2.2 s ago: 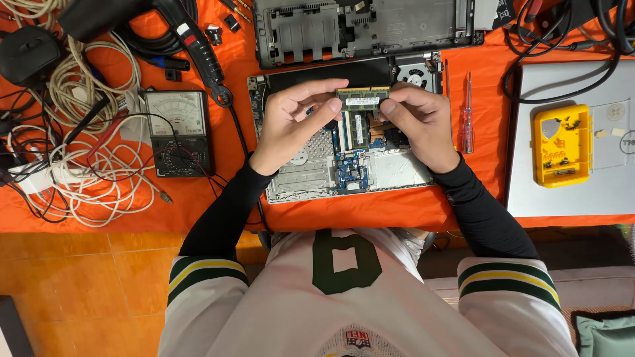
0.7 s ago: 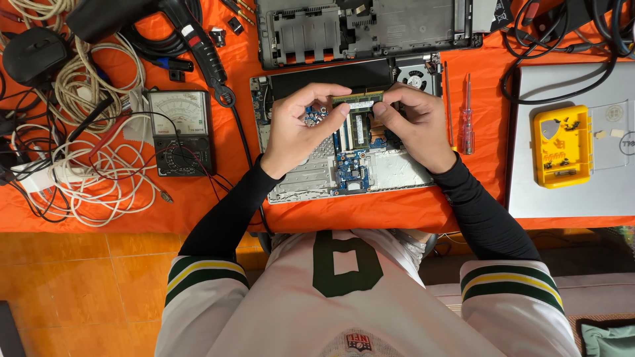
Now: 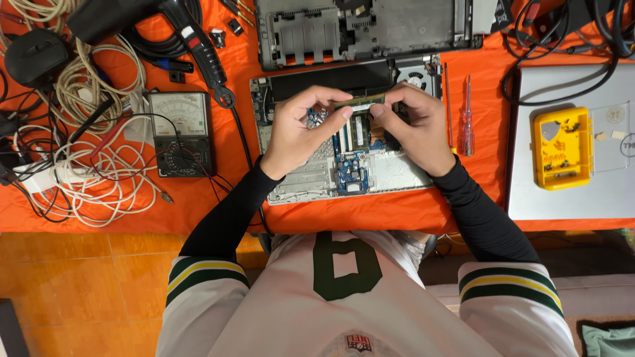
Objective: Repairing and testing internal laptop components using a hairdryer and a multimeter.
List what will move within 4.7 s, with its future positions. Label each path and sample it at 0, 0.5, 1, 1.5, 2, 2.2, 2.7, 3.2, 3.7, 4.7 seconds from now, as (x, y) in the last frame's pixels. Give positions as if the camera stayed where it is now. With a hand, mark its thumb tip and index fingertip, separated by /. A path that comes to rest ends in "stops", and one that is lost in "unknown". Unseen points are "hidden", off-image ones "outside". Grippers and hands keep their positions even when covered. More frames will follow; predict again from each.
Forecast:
green RAM stick: (359, 102) (361, 106) (349, 95) (68, 30) (68, 36) (45, 45) (143, 0) (193, 1) (202, 3) outside
black hair dryer: (137, 12) (137, 12) (137, 12) (137, 12) outside outside (309, 2) (350, 27) (371, 32) (382, 34)
left hand: (347, 113)/(348, 99) (339, 120)/(338, 110) (331, 109)/(336, 84) (57, 41)/(27, 16) (44, 54)/(17, 32) (32, 57)/(4, 37) (135, 10)/outside (205, 23)/outside (218, 28)/outside (218, 25)/outside
right hand: (373, 112)/(378, 110) (376, 112)/(380, 99) (374, 112)/(373, 108) (218, 47)/(209, 5) outside outside (341, 63)/(343, 61) (349, 82)/(353, 77) (364, 83)/(367, 84) (366, 84)/(368, 91)

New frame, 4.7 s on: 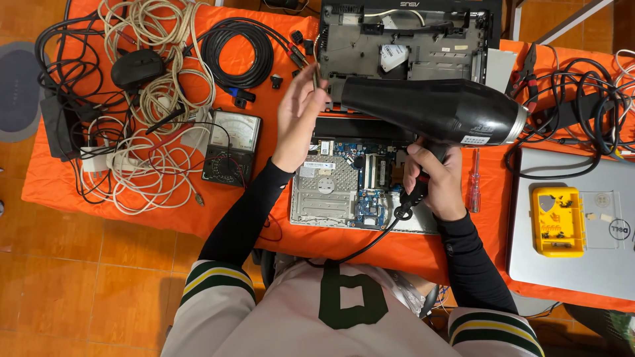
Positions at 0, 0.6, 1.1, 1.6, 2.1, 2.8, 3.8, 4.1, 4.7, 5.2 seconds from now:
green RAM stick: (319, 79) (317, 85) (317, 84) (315, 84) (316, 87) (317, 89) (318, 92) stops
black hair dryer: (439, 111) (442, 108) (435, 108) (429, 109) (429, 111) (428, 110) (426, 113) (425, 113) (424, 115) (429, 112)
left hand: (321, 93)/(316, 63) (331, 104)/(308, 59) (329, 104)/(307, 56) (321, 97)/(309, 63) (322, 98)/(317, 71) (323, 100)/(318, 73) (320, 97)/(317, 84) stops
right hand: (413, 148)/(414, 153) (413, 147)/(415, 152) (409, 147)/(411, 148) (406, 148)/(406, 150) (405, 148)/(405, 155) (404, 149)/(405, 154) (402, 150)/(403, 154) (401, 152)/(402, 155) (401, 153)/(401, 158) (405, 152)/(407, 151)

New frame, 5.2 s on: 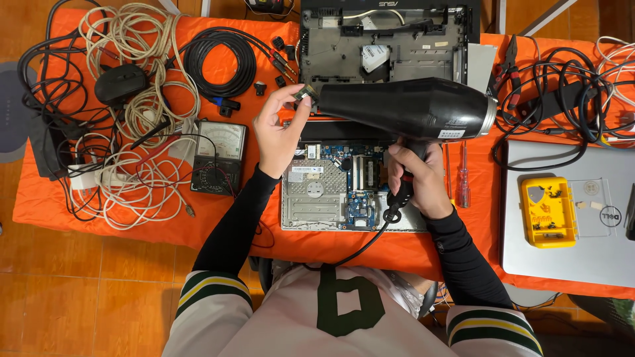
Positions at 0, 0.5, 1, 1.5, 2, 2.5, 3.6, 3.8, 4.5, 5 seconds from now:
green RAM stick: (306, 95) (302, 93) (306, 93) (304, 90) (303, 84) (294, 80) (305, 89) (298, 87) (305, 90) (305, 89)
left hand: (308, 103)/(302, 86) (304, 99)/(296, 80) (309, 102)/(297, 95) (306, 100)/(292, 88) (306, 99)/(288, 73) (292, 94)/(276, 58) (303, 99)/(297, 64) (315, 107)/(288, 59) (309, 106)/(298, 62) (306, 101)/(301, 66)

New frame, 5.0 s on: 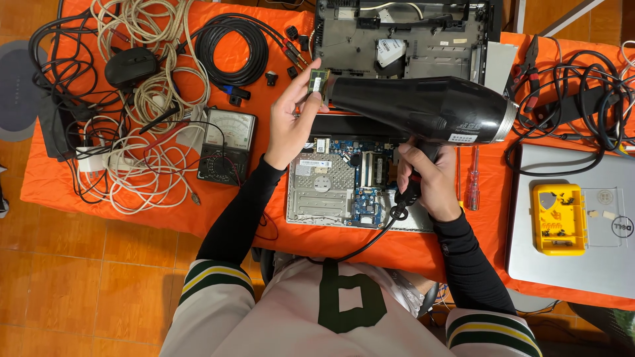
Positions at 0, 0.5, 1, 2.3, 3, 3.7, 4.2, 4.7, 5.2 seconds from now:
left hand: (319, 96)/(316, 60) (319, 97)/(323, 70) (321, 97)/(323, 70) (315, 92)/(304, 89) (310, 89)/(300, 81) (308, 85)/(301, 65) (311, 87)/(309, 67) (313, 88)/(312, 67) (310, 86)/(314, 64)
right hand: (405, 148)/(404, 154) (403, 148)/(403, 152) (403, 148)/(403, 150) (405, 150)/(408, 151) (409, 147)/(413, 144) (407, 148)/(411, 148) stops

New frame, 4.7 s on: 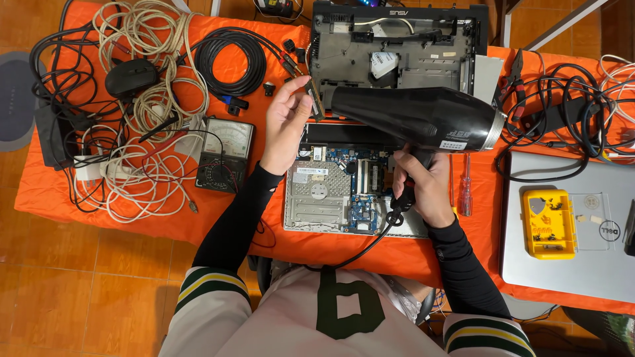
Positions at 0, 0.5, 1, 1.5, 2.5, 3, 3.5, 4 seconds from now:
green RAM stick: (316, 98) (313, 98) (322, 97) (326, 89) (196, 84) (218, 77) (300, 93) (327, 113)
black hair dryer: (422, 119) (422, 117) (420, 117) (429, 116) (238, 36) (233, 47) (226, 71) (226, 71)
left hand: (310, 99)/(309, 78) (307, 97)/(311, 76) (315, 99)/(313, 89) (321, 109)/(323, 102) (202, 95)/(193, 100) (220, 87)/(208, 90) (288, 99)/(277, 88) (314, 115)/(309, 108)
right hand: (400, 156)/(400, 158) (400, 154)/(401, 159) (402, 155)/(402, 157) (411, 152)/(411, 157) (251, 59)/(258, 69) (250, 76)/(266, 74) (335, 115)/(329, 98) (364, 171)/(365, 158)

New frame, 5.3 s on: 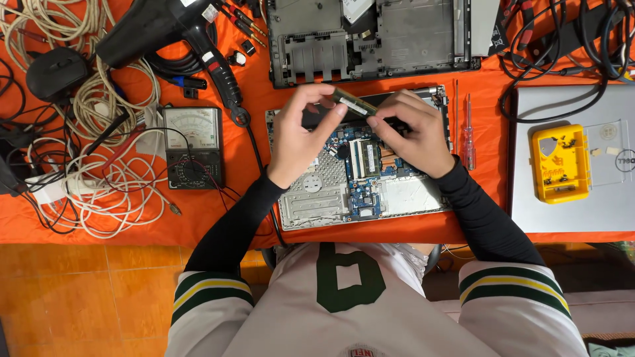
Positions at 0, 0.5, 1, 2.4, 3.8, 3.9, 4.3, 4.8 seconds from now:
green RAM stick: (354, 103) (356, 115) (357, 115) (338, 116) (343, 97) stops
red and black multimeter probes: (112, 143) (112, 143) (112, 143) (112, 143) (77, 128) (106, 126) (211, 108) (336, 87)
left hand: (341, 109)/(330, 95) (337, 126)/(359, 109) (330, 108)/(358, 124) (324, 125)/(321, 109) (77, 127)/(65, 118) (106, 126)/(103, 115) (295, 122)/(308, 108) (340, 84)/(340, 70)
right hand: (370, 123)/(377, 119) (364, 140)/(379, 114) (370, 130)/(378, 102) (354, 129)/(353, 105) (350, 94)/(345, 85) (342, 88)/(332, 70) (316, 101)/(316, 81) (348, 88)/(351, 73)

